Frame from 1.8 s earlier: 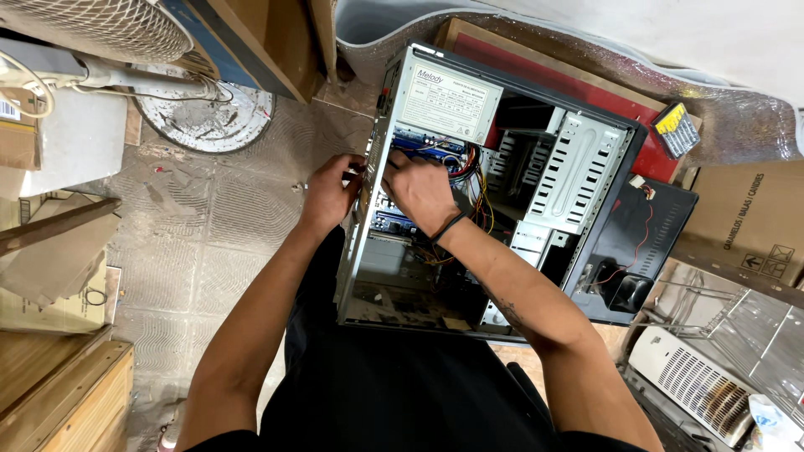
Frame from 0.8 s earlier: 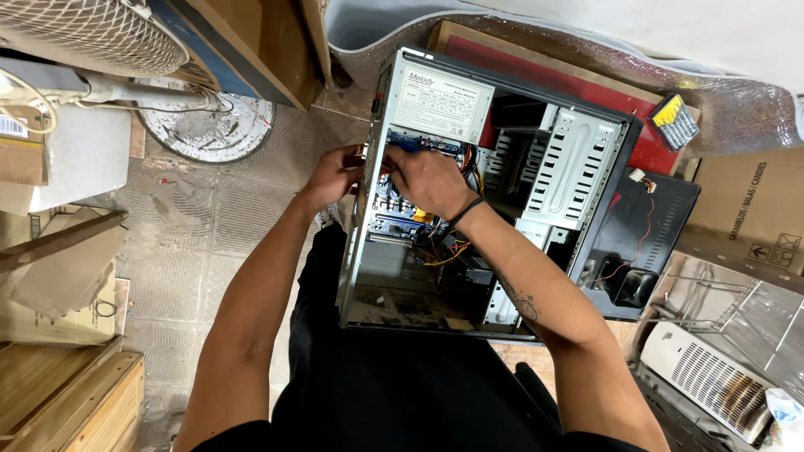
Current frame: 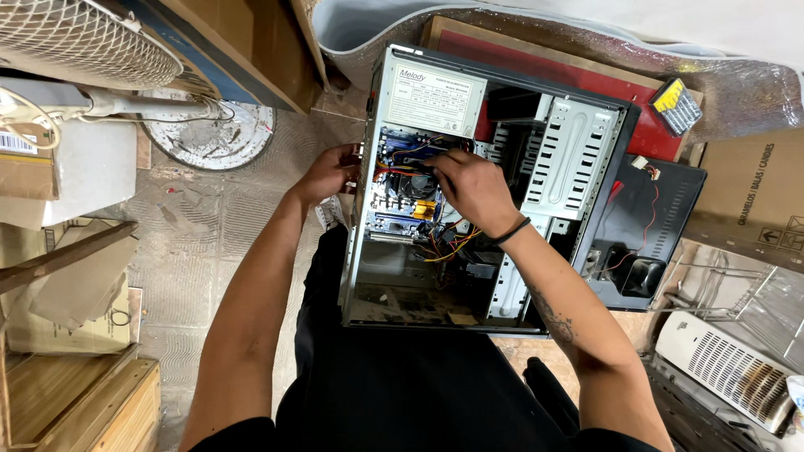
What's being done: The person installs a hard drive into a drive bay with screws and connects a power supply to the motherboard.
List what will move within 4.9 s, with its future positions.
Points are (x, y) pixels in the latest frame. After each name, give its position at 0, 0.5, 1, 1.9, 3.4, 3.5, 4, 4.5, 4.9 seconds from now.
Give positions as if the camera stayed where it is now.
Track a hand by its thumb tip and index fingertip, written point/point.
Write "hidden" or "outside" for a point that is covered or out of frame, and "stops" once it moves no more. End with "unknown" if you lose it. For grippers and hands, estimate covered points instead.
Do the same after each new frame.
bundle of multicolored power supply cables: (425, 163) (423, 163) (423, 164) (451, 165) (456, 173) (452, 169) (463, 175) (463, 190) (454, 177)
yellow and black power cable with connector: (452, 247) (452, 247) (452, 247) (474, 206) (488, 178) (499, 180) (484, 189) (500, 193) (493, 190)
left hand: (365, 171)/(369, 146) (363, 168)/(365, 148) (365, 169)/(367, 148) (325, 154)/(322, 143) (431, 199)/(442, 189) (431, 188)/(446, 181) (449, 195)/(458, 190) (456, 232)/(462, 226) (437, 189)/(458, 193)
right hand: (438, 169)/(427, 166) (443, 171)/(434, 165) (443, 172)/(435, 166) (425, 272)/(428, 248) (499, 193)/(485, 188) (516, 193)/(504, 185) (462, 224)/(462, 233) (490, 206)/(483, 210) (483, 191)/(476, 195)

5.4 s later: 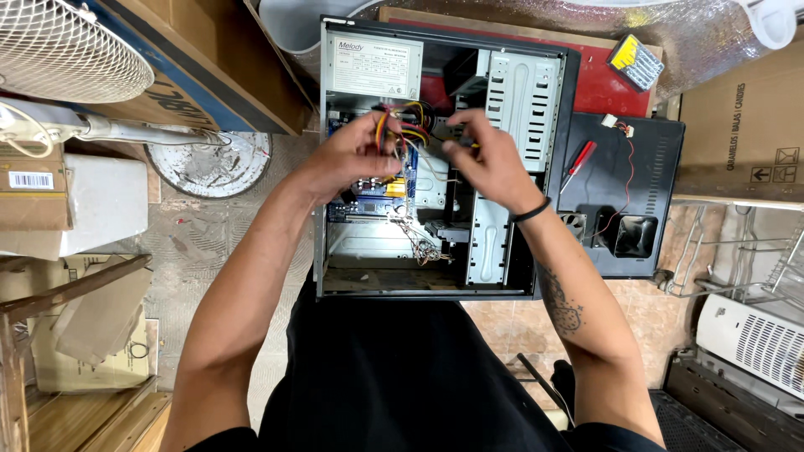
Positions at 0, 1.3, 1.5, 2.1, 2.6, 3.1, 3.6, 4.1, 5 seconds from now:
bundle of multicolored power supply cables: (404, 126) (389, 113) (393, 111) (394, 114) (393, 115) (385, 118) (384, 113) (380, 117) (377, 119)
yellow and black power cable with connector: (457, 138) (421, 141) (430, 146) (449, 170) (432, 165) (429, 161) (439, 164) (428, 166) (428, 168)
left hand: (399, 169)/(401, 132) (367, 126)/(381, 107) (371, 128)/(385, 109) (372, 132)/(386, 113) (366, 131)/(381, 111) (353, 119)/(376, 103) (350, 113)/(370, 96) stops
right hand: (449, 149)/(452, 123) (427, 146)/(421, 143) (436, 152)/(436, 150) (424, 220)/(428, 216) (391, 194)/(392, 194) (376, 180)/(378, 194) (385, 212)/(380, 212) (353, 195)/(360, 196) (362, 189)/(360, 189)

